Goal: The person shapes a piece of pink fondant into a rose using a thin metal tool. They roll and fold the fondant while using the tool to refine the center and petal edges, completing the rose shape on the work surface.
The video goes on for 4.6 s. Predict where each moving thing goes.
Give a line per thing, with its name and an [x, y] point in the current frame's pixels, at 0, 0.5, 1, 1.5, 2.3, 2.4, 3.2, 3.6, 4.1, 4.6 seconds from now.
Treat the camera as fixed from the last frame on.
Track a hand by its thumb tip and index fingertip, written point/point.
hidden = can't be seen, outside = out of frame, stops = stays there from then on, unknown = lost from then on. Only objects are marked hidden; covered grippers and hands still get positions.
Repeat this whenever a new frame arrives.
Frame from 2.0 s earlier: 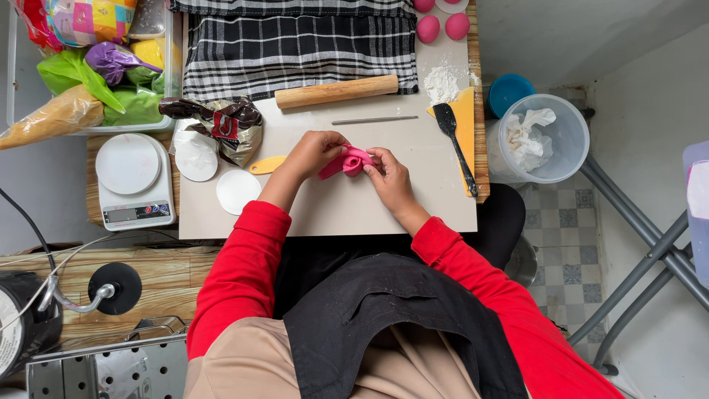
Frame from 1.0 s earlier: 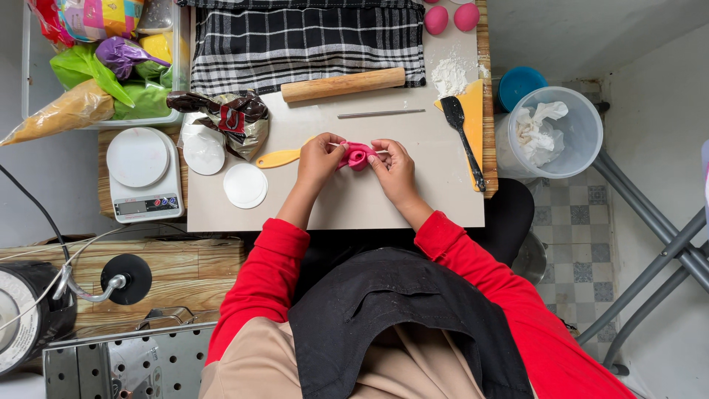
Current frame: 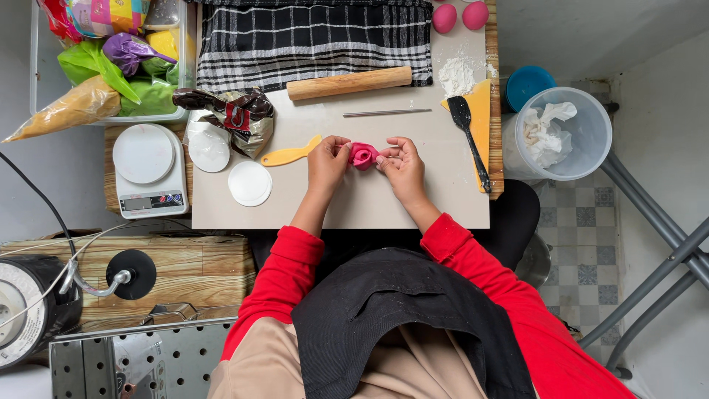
thin metal rod: [387, 112] [387, 112] [387, 112] [387, 112] [387, 112] [387, 112] [387, 112] [385, 109] [386, 120] [377, 154]
left hand: [347, 145]/[349, 143] [347, 149]/[350, 146] [349, 158]/[349, 146] [347, 170]/[340, 144] [353, 178]/[355, 173] [355, 177]/[358, 174] [354, 178]/[352, 174] [343, 166]/[346, 171] [352, 158]/[353, 165] [348, 163]/[360, 174]
right hand: [379, 157]/[389, 141] [377, 160]/[384, 146] [377, 161]/[384, 147] [379, 161]/[385, 146] [381, 162]/[384, 149] [382, 163]/[383, 150] [405, 129]/[404, 121] [404, 112]/[409, 113] [405, 125]/[412, 128] [402, 159]/[405, 161]

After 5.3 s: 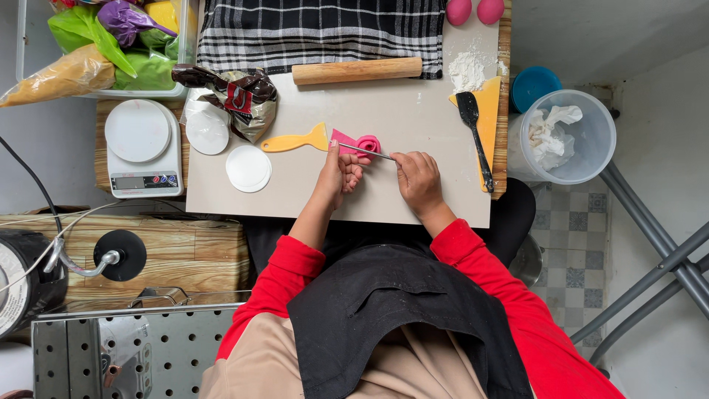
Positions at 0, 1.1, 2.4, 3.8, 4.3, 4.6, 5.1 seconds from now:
thin metal rod: [376, 154] [372, 167] [412, 137] [462, 132] [445, 130] [419, 113] [399, 98]
left hand: [334, 143]/[368, 161] [324, 140]/[364, 158] [380, 187]/[356, 154] [386, 200]/[365, 163] [365, 180]/[344, 151] [367, 168]/[347, 138] [371, 167]/[353, 136]
right hand: [397, 162]/[392, 157] [393, 173]/[388, 174] [435, 154]/[428, 151] [441, 154]/[440, 151] [439, 149]/[432, 145] [423, 127]/[415, 125] [411, 103]/[405, 104]

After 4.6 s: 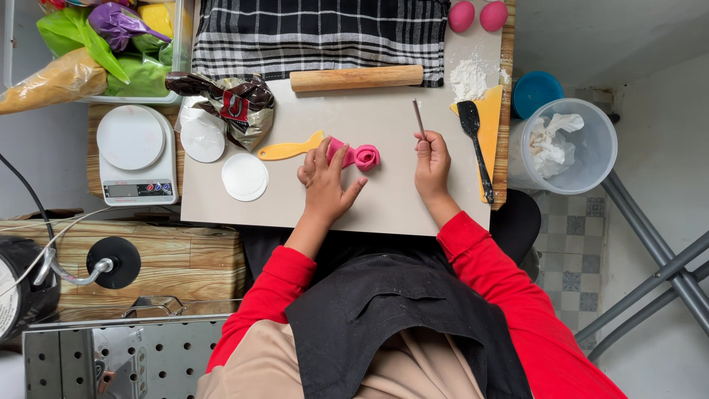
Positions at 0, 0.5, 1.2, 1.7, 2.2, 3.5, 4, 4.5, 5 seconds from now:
thin metal rod: [421, 125] [401, 110] [373, 102] [354, 117] [353, 135] [347, 143] [341, 146] [344, 140] [338, 141]
small yellow handled scraper: [292, 149] [292, 149] [292, 149] [290, 144] [294, 110] [293, 117] stops
left hand: [367, 180]/[347, 149] [371, 180]/[353, 147] [354, 165]/[326, 128] [310, 172]/[300, 144] [304, 151]/[294, 117] [373, 215]/[336, 178] [367, 210]/[328, 175] [373, 218]/[338, 180] [369, 212]/[330, 177]
right hand: [425, 139]/[416, 137] [413, 116]/[407, 116] [394, 100]/[384, 103] [373, 109]/[366, 113] [368, 122]/[367, 126] [368, 141]/[347, 128] [365, 132]/[338, 128] [370, 139]/[347, 130] [369, 136]/[341, 127]

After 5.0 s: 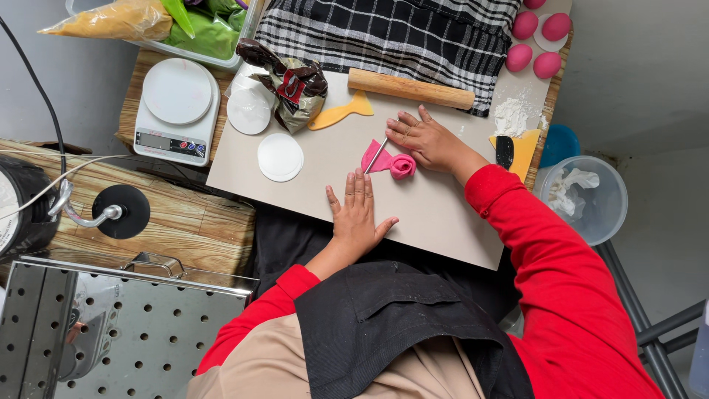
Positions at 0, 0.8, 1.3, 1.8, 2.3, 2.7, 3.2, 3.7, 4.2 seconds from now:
thin metal rod: [382, 145] [377, 141] [374, 138] [373, 137] [368, 135] [364, 135] [359, 137] [372, 149] [388, 158]
left hand: [398, 221]/[368, 178] [390, 211]/[357, 169] [389, 208]/[354, 167] [385, 204]/[349, 163] [382, 200]/[344, 159] [379, 194]/[338, 153] [374, 187]/[330, 153] [375, 197]/[348, 158] [389, 223]/[366, 181]
right hand: [411, 147]/[386, 133] [406, 141]/[377, 128] [400, 137]/[371, 124] [396, 136]/[367, 121] [391, 132]/[360, 115] [385, 128]/[354, 111] [359, 121]/[361, 110] [379, 138]/[384, 132] [413, 156]/[400, 147]

